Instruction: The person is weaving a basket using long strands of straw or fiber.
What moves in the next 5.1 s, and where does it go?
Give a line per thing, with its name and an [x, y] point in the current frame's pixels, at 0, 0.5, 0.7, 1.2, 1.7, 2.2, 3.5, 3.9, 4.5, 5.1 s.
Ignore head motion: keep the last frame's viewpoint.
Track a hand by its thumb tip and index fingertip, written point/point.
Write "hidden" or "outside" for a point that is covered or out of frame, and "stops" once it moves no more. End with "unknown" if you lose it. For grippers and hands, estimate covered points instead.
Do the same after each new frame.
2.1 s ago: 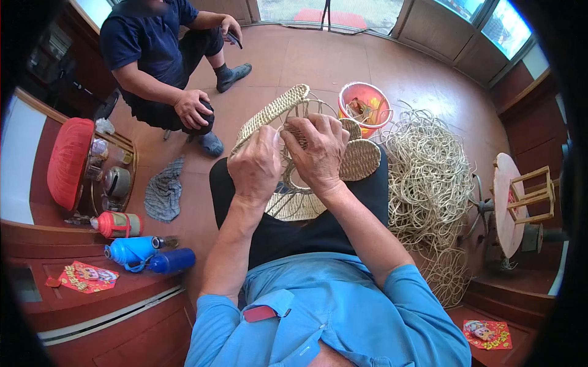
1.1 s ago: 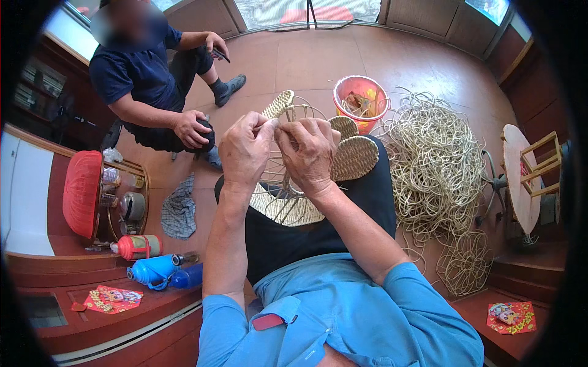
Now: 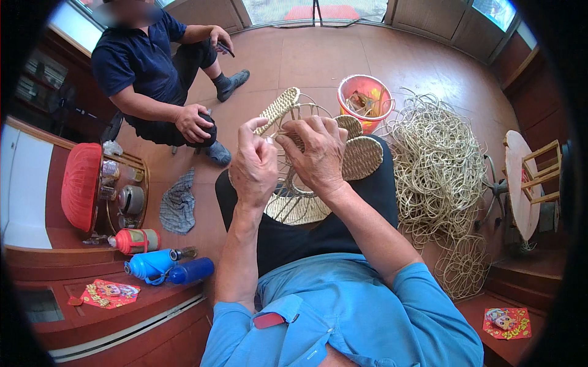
partly woven straw basket: [299, 161] [300, 161] [298, 161] [304, 158] [306, 159] [304, 159] [309, 160] stops
left hand: [266, 143]/[261, 122] [295, 145]/[288, 116] [282, 134]/[279, 120] [294, 121]/[289, 123] [297, 122]/[296, 123] [296, 130]/[298, 128] [307, 121]/[311, 113] [308, 124]/[313, 117] [309, 130]/[314, 122] [306, 141]/[314, 121]
right hand: [282, 140]/[289, 131] [290, 141]/[294, 129] [293, 133]/[300, 128] [313, 112]/[316, 108] [321, 115]/[324, 96] [309, 126]/[300, 103] [324, 124]/[317, 104] [321, 121]/[315, 112] [317, 120]/[311, 115] [318, 118]/[315, 117]

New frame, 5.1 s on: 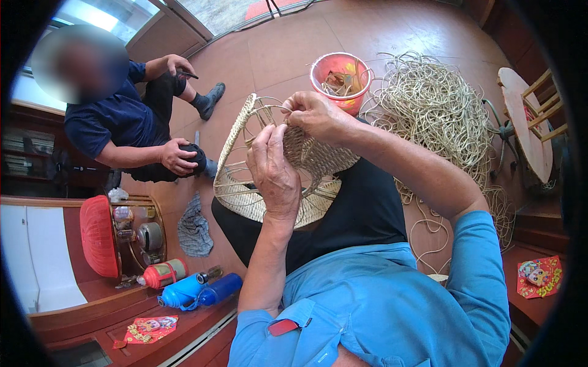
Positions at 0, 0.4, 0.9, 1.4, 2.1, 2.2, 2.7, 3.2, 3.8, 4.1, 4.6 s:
left hand: [279, 147]/[280, 125] [280, 155]/[284, 127] [279, 154]/[281, 123] [278, 144]/[279, 122] [239, 155]/[232, 134] [231, 153]/[226, 138] [232, 154]/[228, 147] [217, 197]/[221, 189] [233, 198]/[228, 190] stops
right hand: [285, 119]/[284, 118] [289, 119]/[285, 115] [291, 119]/[286, 111] [292, 119]/[286, 110] [289, 128]/[281, 107] [287, 130]/[279, 108] [278, 127]/[273, 101] [335, 116]/[332, 102] [348, 126]/[342, 120] [346, 124]/[340, 119] [350, 119]/[342, 117]

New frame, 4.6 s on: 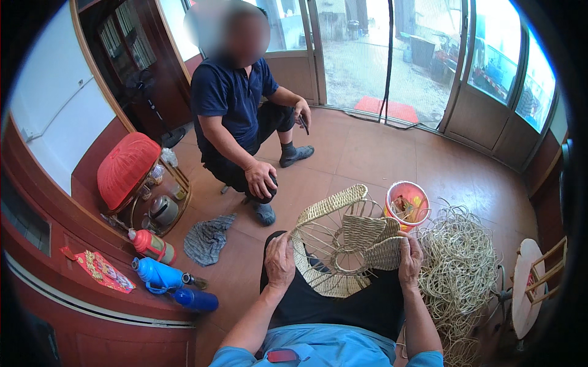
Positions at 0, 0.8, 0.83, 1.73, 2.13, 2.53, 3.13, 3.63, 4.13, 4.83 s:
right hand: [405, 238]/[399, 234] [406, 240]/[400, 236] [406, 240]/[400, 236] [409, 237]/[402, 233] [401, 238]/[396, 232] [400, 239]/[395, 235] [399, 238]/[394, 235] [399, 239]/[394, 235] [399, 237]/[394, 234] [342, 317]/[347, 313]

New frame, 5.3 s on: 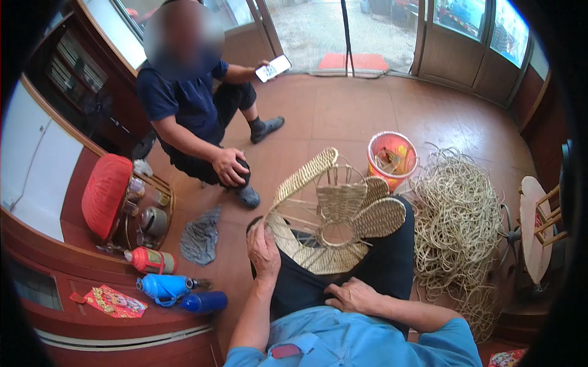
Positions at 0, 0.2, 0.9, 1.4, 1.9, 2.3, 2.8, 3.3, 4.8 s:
partly woven straw basket: [329, 213] [326, 212] [322, 219] [325, 209] [315, 173] [324, 206] [325, 210] [324, 205] [295, 201]
left hand: [268, 226]/[265, 217] [263, 228]/[259, 218] [265, 226]/[261, 216] [271, 227]/[266, 216] [248, 220]/[254, 206] [262, 216]/[259, 204] [262, 222]/[258, 211] [257, 202]/[255, 191] [226, 193]/[230, 189]
right hand: [327, 304]/[330, 292] [331, 292]/[333, 283] [305, 184]/[302, 167] [303, 181]/[298, 175] [362, 128]/[356, 110] [373, 167]/[363, 148] [366, 178]/[355, 154] [407, 167]/[402, 155] [430, 221]/[427, 220]

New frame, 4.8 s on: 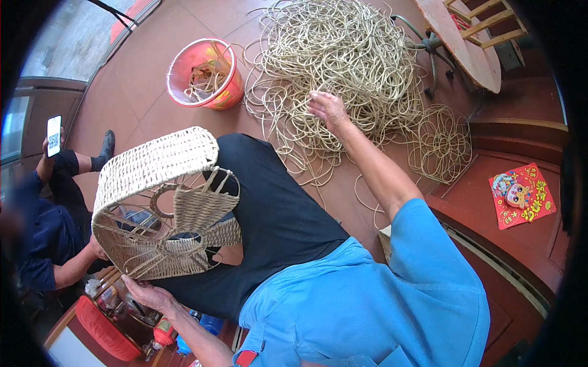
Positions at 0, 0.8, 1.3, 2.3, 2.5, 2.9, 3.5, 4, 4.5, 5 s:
long straw strand: hidden [290, 188] [290, 210] [257, 223] [239, 216] [232, 224] [213, 204] [204, 252] [180, 252] [179, 243]
left hand: [121, 279]/[123, 264] [256, 247]/[250, 213] [269, 266]/[264, 241] [133, 333]/[132, 329] [143, 333]/[144, 334] [233, 270]/[215, 237] [129, 316]/[133, 313] [150, 298]/[128, 277] [145, 303]/[153, 300] [150, 311]/[145, 312]
right hand: [312, 93]/[309, 92] [250, 295]/[242, 292] [250, 294]/[232, 283] [407, 52]/[405, 52] [374, 54]/[359, 47] [235, 219]/[220, 234] [339, 67]/[328, 66] [229, 187]/[214, 201] [225, 160]/[212, 175] [215, 187]/[204, 198]

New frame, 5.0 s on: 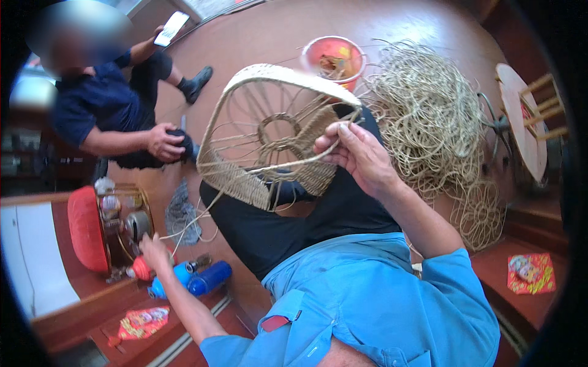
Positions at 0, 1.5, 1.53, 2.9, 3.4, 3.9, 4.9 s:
partly woven straw basket: [276, 138] [273, 136] [273, 136] [271, 134] [259, 139] [270, 138] [272, 135]
long straw strand: [246, 174] [202, 199] [201, 199] [198, 186] [197, 185] [210, 175] [206, 181]
left hand: [153, 235]/[145, 234] [234, 141]/[231, 141] [236, 141]/[232, 141] [273, 115]/[270, 109] [267, 139]/[264, 130] [282, 132]/[279, 120] [288, 135]/[283, 135]
right hand: [343, 126]/[325, 132] [267, 133]/[248, 118] [268, 134]/[249, 120] [290, 113]/[279, 102] [306, 109]/[297, 105] [301, 109]/[297, 96] [304, 128]/[292, 121]

